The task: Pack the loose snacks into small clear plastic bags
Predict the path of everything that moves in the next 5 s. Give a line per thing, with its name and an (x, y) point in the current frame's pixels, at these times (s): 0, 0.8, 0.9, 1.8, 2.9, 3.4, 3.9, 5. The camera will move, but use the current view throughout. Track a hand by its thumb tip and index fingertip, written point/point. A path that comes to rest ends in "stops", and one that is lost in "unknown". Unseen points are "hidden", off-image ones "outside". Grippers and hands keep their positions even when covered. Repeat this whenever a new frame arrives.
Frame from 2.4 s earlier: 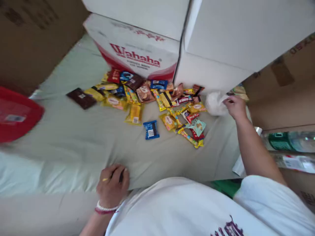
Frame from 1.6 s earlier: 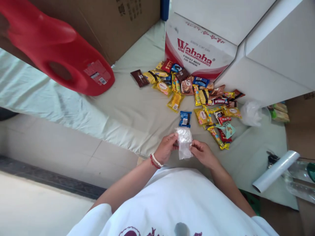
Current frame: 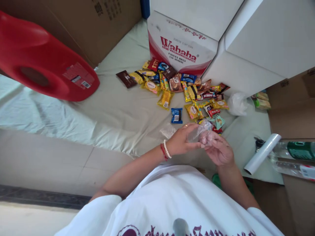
clear plastic sheet: (203, 133) (204, 133) (207, 135) (193, 153) (159, 135) (166, 138) (164, 143) (164, 143)
yellow cake packet with white label: (192, 111) (192, 111) (192, 111) (192, 111) (192, 111) (196, 109) (197, 129) (170, 139)
left hand: (206, 145)/(203, 131) (184, 126)/(179, 129) (186, 136)/(177, 136) (159, 159)/(166, 149) (156, 158)/(161, 140) (162, 152)/(167, 134) (149, 141)/(144, 134) (148, 148)/(145, 145)
right hand: (213, 140)/(211, 145) (233, 125)/(234, 130) (236, 119)/(236, 125) (210, 135)/(207, 130) (201, 120)/(202, 115) (194, 120)/(194, 112) (199, 132)/(193, 127) (178, 150)/(171, 137)

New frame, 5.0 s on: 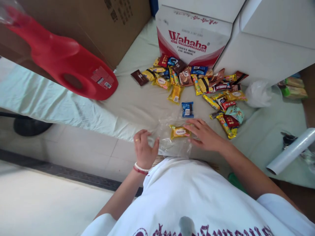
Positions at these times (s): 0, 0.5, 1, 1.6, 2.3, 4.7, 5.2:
clear plastic sheet: (175, 136) (181, 137) (180, 128) (171, 131) (183, 128) hidden hidden
white paper cup: hidden hidden (149, 27) (149, 27) (149, 27) (140, 26) (148, 47)
white wad of plastic sheets: hidden hidden hidden hidden (145, 27) (139, 15) (148, 46)
left hand: (160, 140)/(157, 137) (161, 140)/(164, 141) (164, 124)/(154, 111) (158, 127)/(158, 128) (182, 135)/(184, 128) (148, 53)/(144, 41) (150, 73)/(151, 74)
right hand: (189, 142)/(182, 130) (202, 142)/(200, 144) (186, 117)/(182, 111) (185, 139)/(174, 138) (194, 129)/(190, 128) unknown

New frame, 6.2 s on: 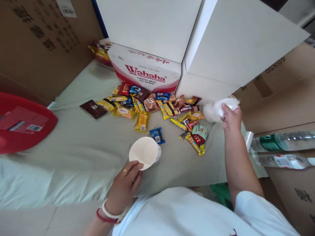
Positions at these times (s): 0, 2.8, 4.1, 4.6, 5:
white wad of plastic sheets: (227, 106) (197, 106) stops
translucent pink bowl: (102, 54) (112, 91) (253, 130) (233, 112) (233, 113)
dark brown snack packet: (94, 109) hidden (99, 112) (115, 109) (126, 108)
left hand: (138, 170)/(143, 166) (122, 121)/(119, 125) (88, 90)/(89, 89) unknown
right hand: (221, 105)/(227, 104) (220, 161)/(219, 157) (247, 145)/(251, 146) (231, 124)/(233, 125) unknown

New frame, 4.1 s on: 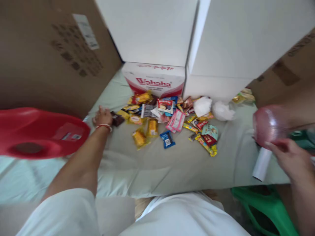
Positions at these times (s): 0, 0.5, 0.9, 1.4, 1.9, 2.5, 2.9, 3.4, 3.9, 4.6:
translucent pink bowl: (270, 126) (246, 108) stops
clear plastic sheet: hidden hidden hidden hidden (166, 173) (160, 172) (157, 169) (171, 166) (185, 163) (181, 160)
dark brown snack packet: (117, 119) (129, 116) (138, 114) stops
yellow cake packet: (139, 138) (139, 138) (144, 137) (145, 128) stops
right hand: (265, 143)/(270, 144) (245, 121)/(248, 121) unknown

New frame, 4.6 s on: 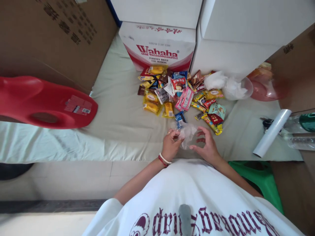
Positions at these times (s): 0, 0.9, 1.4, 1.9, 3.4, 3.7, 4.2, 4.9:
clear plastic sheet: (188, 134) (181, 137) (175, 144) (177, 147) (172, 144) (172, 144) (172, 144) (171, 149)
pink wafer packet: (185, 99) (185, 99) (185, 99) (185, 99) (196, 103) (172, 140) (174, 143) (176, 143)
left hand: (185, 137)/(182, 138) (168, 130)/(168, 135) (147, 138)/(151, 144) (143, 127)/(139, 125) (162, 152)/(164, 142) (162, 154)/(162, 141) (161, 156)/(161, 143) (158, 169)/(165, 167)
right hand: (189, 145)/(196, 128) (187, 146)/(190, 127) (204, 118)/(205, 117) (203, 122)/(204, 122) (194, 110)/(195, 102) (178, 147)/(174, 138) (178, 147)/(171, 135) (196, 161)/(193, 158)

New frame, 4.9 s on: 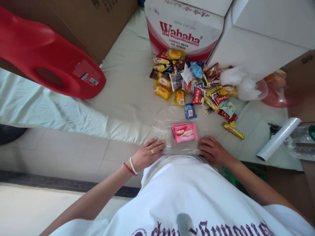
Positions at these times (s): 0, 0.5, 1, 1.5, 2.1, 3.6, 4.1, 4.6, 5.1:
clear plastic sheet: (179, 134) (182, 128) (182, 125) (172, 129) (186, 128) (231, 131) (245, 119) (261, 105) (282, 87)
pink wafer packet: (185, 132) (185, 132) (185, 132) (182, 129) (183, 127) (231, 131) (245, 119) (261, 105) (282, 87)
left hand: (160, 155)/(167, 154) (159, 122)/(157, 123) (163, 121)/(153, 109) (154, 125)/(153, 126) (186, 134)/(186, 134) (198, 149)/(206, 147) (169, 135)/(173, 134) stops
right hand: (201, 152)/(197, 149) (201, 124)/(206, 129) (181, 107)/(180, 106) (189, 139)/(180, 139) (200, 126)/(199, 123) (242, 132)/(242, 130) unknown

